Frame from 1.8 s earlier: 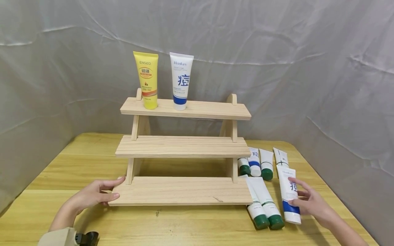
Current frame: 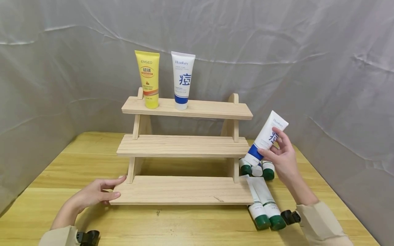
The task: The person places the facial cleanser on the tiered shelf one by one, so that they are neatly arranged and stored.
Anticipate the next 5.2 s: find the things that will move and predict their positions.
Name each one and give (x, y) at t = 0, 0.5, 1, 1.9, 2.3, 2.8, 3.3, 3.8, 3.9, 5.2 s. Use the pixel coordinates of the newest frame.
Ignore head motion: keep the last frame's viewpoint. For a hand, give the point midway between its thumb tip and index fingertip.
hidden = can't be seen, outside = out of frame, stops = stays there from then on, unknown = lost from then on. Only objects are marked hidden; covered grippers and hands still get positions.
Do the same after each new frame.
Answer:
white tube with blue band: (266, 139) (257, 121) (248, 106) (239, 88) (233, 86) (230, 85) (223, 83) (218, 83) stops
right hand: (267, 138) (256, 121) (246, 107) (235, 92) (232, 91) (233, 99) (226, 99) (221, 100) (222, 100) (241, 125)

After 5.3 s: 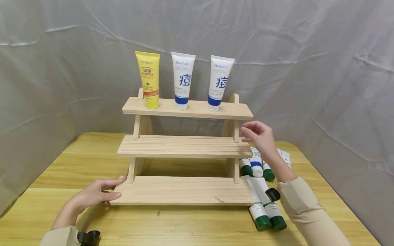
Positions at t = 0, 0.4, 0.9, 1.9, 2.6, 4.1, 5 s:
white tube with green cap: (268, 204) (268, 204) (268, 204) (268, 204) (269, 204) (276, 199) (275, 181)
right hand: (243, 127) (251, 138) (264, 154) (274, 191) (270, 200) (278, 194) (276, 177)

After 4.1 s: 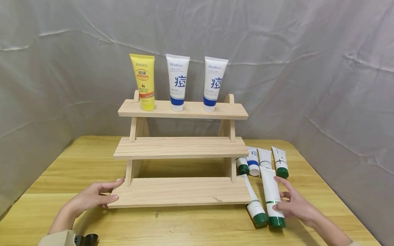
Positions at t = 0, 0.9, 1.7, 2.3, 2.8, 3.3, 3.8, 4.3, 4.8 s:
white tube with green cap: (272, 196) (270, 178) (256, 163) (237, 150) (218, 138) (193, 126) (169, 120) (154, 121) (144, 122)
right hand: (274, 191) (272, 175) (260, 161) (241, 149) (221, 138) (195, 127) (170, 124) (155, 125) (146, 126)

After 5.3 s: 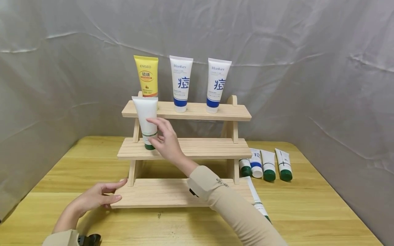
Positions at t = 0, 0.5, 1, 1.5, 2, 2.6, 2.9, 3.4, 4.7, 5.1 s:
right hand: (149, 129) (161, 134) (174, 143) (191, 153) (206, 161) (234, 167) (247, 172) (257, 183) (255, 194) (261, 194)

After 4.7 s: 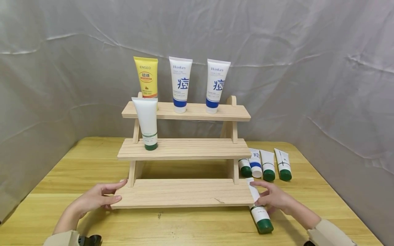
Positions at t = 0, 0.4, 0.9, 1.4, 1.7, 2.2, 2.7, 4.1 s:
white tube with green cap: (257, 205) (263, 203) (267, 191) (266, 173) (260, 166) (246, 154) (230, 139) (184, 121)
right hand: (255, 194) (260, 194) (265, 182) (266, 166) (260, 160) (248, 147) (233, 135) (185, 119)

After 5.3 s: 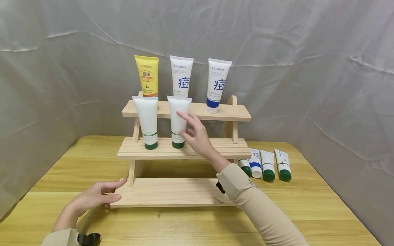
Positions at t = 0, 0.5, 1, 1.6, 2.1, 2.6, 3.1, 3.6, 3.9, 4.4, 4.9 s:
right hand: (180, 122) (185, 125) (193, 132) (203, 147) (213, 154) (223, 163) (237, 171) (254, 175) (263, 174) (277, 169) (283, 167)

